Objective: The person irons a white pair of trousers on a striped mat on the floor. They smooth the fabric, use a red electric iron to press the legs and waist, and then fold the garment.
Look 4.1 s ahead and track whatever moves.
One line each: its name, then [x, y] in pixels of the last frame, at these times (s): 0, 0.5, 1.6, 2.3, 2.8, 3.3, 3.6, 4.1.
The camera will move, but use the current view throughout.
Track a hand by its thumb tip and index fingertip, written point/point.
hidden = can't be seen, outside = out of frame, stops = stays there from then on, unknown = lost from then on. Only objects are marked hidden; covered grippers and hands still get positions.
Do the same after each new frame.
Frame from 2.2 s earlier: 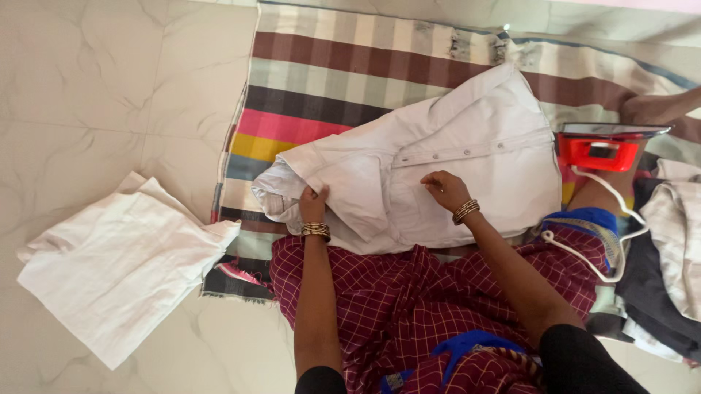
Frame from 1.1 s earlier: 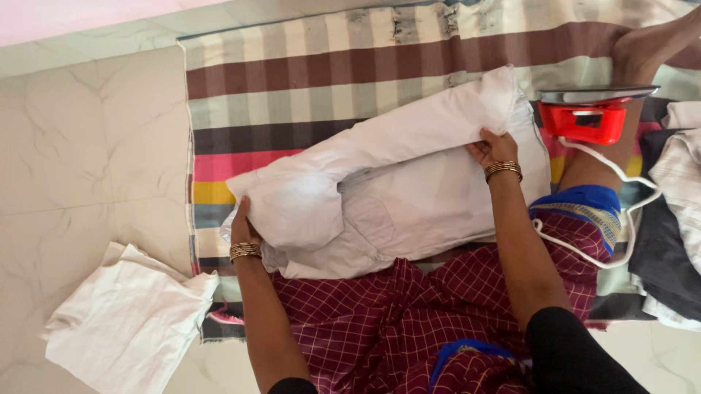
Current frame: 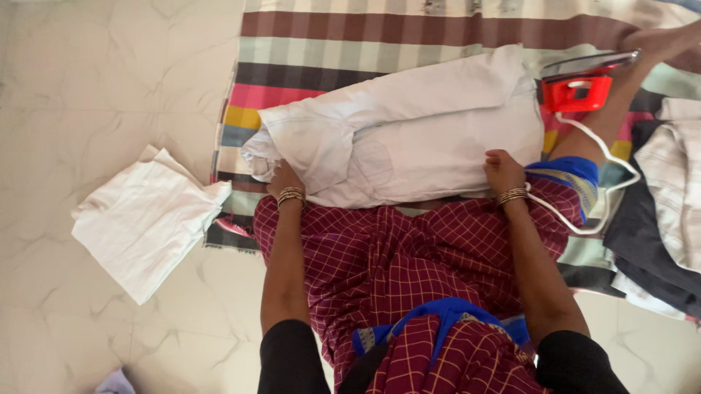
white trousers: [396, 134] [390, 137] [399, 130] [388, 126] [381, 118] [335, 124] [313, 116] [330, 116]
left hand: [295, 176]/[281, 160] [341, 207]/[337, 198] [309, 173]/[304, 171] [256, 127]/[264, 133] [267, 123]/[276, 120] [279, 128]/[283, 114] [290, 130]/[293, 130] [268, 121]/[262, 122]
right hand: [487, 166]/[491, 153] [490, 176]/[486, 171] [492, 166]/[490, 161] [452, 90]/[454, 76] [364, 126]/[368, 104] [283, 56]/[294, 64] [272, 5]/[280, 13] [278, 170]/[266, 162]

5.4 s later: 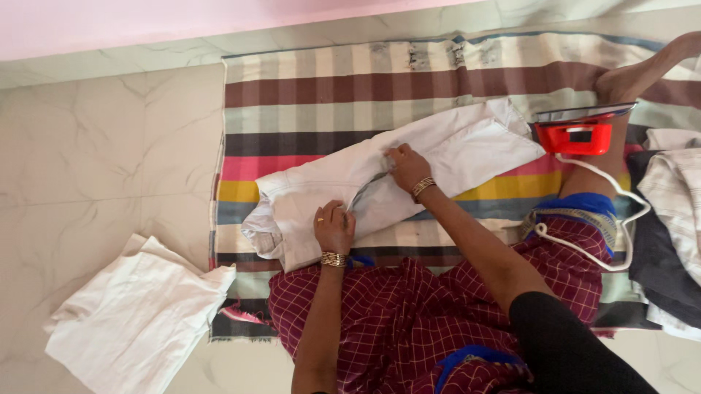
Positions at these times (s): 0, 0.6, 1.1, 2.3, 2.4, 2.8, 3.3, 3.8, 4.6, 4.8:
red electric iron: [576, 131] [576, 131] [576, 131] [576, 131] [576, 131] [565, 130] [592, 111] [625, 114] [425, 197] [422, 184]
left hand: [346, 213]/[343, 212] [336, 229]/[333, 228] [348, 237]/[346, 235] [296, 236]/[282, 228] [311, 233]/[296, 219] [329, 230]/[312, 215] [368, 213]/[360, 203] [473, 163]/[465, 155] [358, 219]/[340, 201] [358, 219]/[337, 202]
right hand: [393, 170]/[389, 157] [455, 100]/[449, 99] [502, 130]/[500, 108] [525, 153]/[564, 136] [524, 152]/[561, 133] [534, 146]/[566, 136] [553, 134]/[575, 120] [587, 147]/[615, 136] [399, 192]/[402, 172] [402, 181]/[407, 162]

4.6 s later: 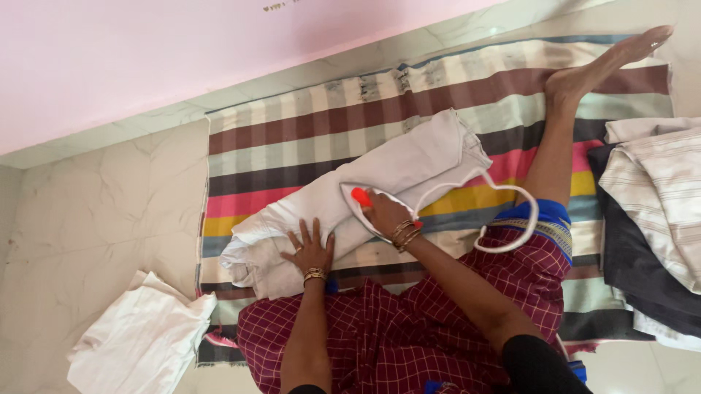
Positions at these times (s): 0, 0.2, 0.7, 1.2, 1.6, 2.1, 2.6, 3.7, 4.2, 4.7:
white trousers: [353, 202] [353, 202] [353, 202] [353, 202] [353, 202] [353, 202] [353, 202] [333, 204] [347, 193] [341, 195]
red electric iron: [378, 211] [376, 200] [455, 177] [449, 138] [364, 213] [438, 158] [419, 183] [291, 220] [241, 244] [228, 259]
left hand: [332, 235]/[315, 217] [332, 235]/[313, 218] [338, 229]/[319, 212] [337, 228]/[317, 211] [339, 228]/[320, 211] [341, 225]/[321, 209] [340, 234]/[319, 216] [265, 231]/[254, 231] [268, 217]/[272, 221] [269, 216]/[269, 209]
right hand: [364, 208]/[369, 189] [370, 198]/[375, 179] [466, 159]/[477, 145] [462, 112]/[473, 100] [389, 200]/[391, 180] [458, 134]/[469, 117] [437, 149]/[445, 126] [322, 182]/[321, 159] [296, 210]/[293, 186] [294, 224]/[290, 199]

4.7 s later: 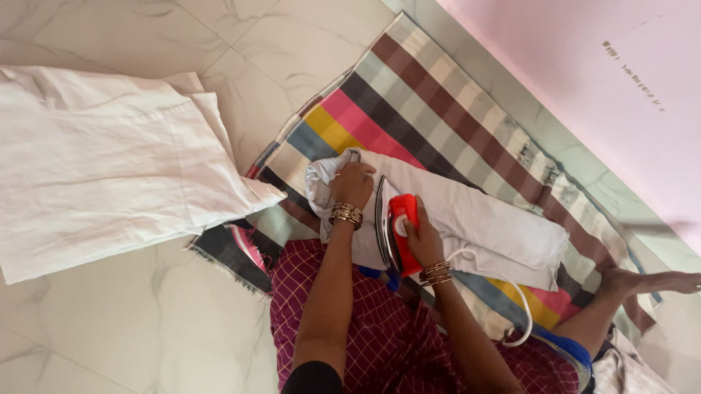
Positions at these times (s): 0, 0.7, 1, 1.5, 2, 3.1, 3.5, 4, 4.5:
red electric iron: [401, 229] [379, 239] [395, 266] [418, 223] [516, 275] [549, 286] [555, 283] [459, 242] [550, 272]
left hand: [369, 180]/[370, 172] [339, 161]/[338, 154] [356, 171]/[358, 166] [393, 198]/[390, 174] [395, 199]/[397, 175] [411, 234]/[414, 207] [395, 234]/[392, 207] stops
right hand: [405, 217]/[418, 191] [383, 235]/[388, 203] [398, 257]/[405, 226] [427, 217]/[441, 190] [526, 261]/[548, 251] [564, 279]/[581, 269] [572, 275]/[591, 264] [463, 242]/[477, 217] [560, 262]/[580, 253]

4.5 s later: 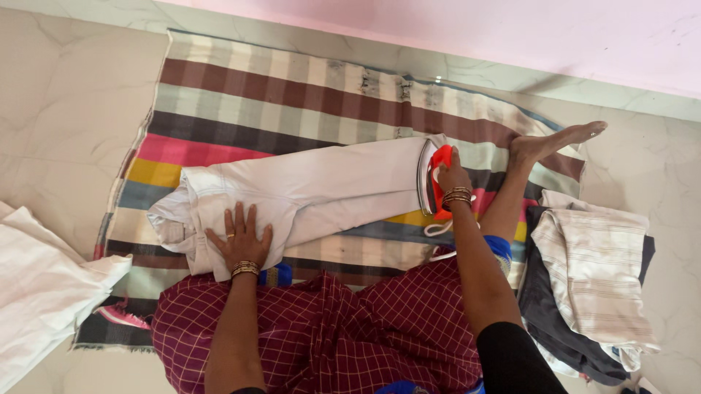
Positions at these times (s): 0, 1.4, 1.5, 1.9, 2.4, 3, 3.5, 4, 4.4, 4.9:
red electric iron: [438, 178] [427, 173] [435, 176] [351, 239] [310, 261] [390, 236] [425, 225] [422, 213] [388, 211] [414, 188]
left hand: [268, 228]/[252, 206] [260, 229]/[245, 207] [262, 229]/[246, 206] [256, 230]/[239, 206] [256, 231]/[239, 208] [259, 233]/[244, 210] [265, 224]/[248, 204] [291, 236]/[290, 233] [292, 247]/[287, 238] [296, 251]/[290, 241]
right hand: [440, 165]/[454, 146] [427, 165]/[441, 142] [439, 158]/[454, 139] [355, 239]/[351, 212] [313, 255]/[307, 228] [391, 231]/[397, 205] [422, 225]/[430, 198] [413, 198]/[420, 177] [380, 209]/[392, 186] [408, 173]/[419, 152]

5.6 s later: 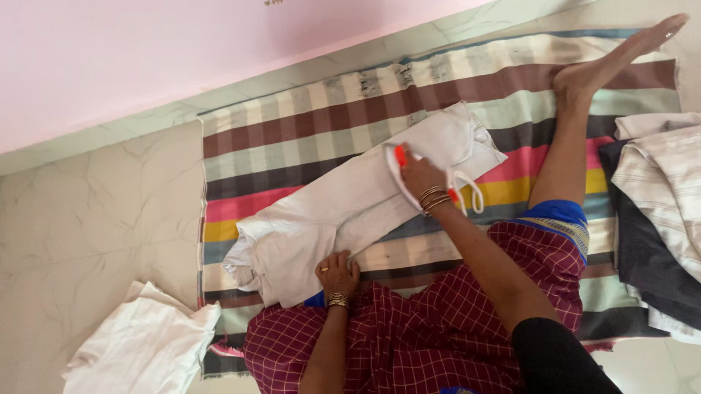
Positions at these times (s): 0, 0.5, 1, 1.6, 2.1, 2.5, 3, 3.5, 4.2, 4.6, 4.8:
white trousers: [359, 202] [359, 202] [359, 202] [359, 202] [359, 202] [342, 197] [347, 195] [360, 192] [419, 161] [418, 163] [408, 175]
red electric iron: [414, 175] [378, 185] [453, 169] [473, 159] [348, 257] [399, 230] [447, 218] [442, 231] [436, 253] [453, 258] [589, 200]
left hand: [354, 259]/[347, 251] [353, 261]/[347, 252] [352, 263]/[346, 254] [355, 257]/[349, 247] [306, 248]/[296, 242] [268, 255]/[246, 272] [268, 249]/[245, 267] [264, 220]/[229, 216] [378, 173]/[368, 166] [375, 202]/[366, 208] [365, 209]/[351, 208]
right hand: [405, 167]/[405, 142] [366, 181]/[362, 156] [444, 163]/[449, 137] [470, 146]/[483, 120] [346, 252]/[336, 226] [396, 221]/[394, 194] [446, 210]/[454, 184] [438, 225]/[444, 198] [417, 266]/[406, 239] [463, 255]/[468, 225] [602, 209]/[641, 188]

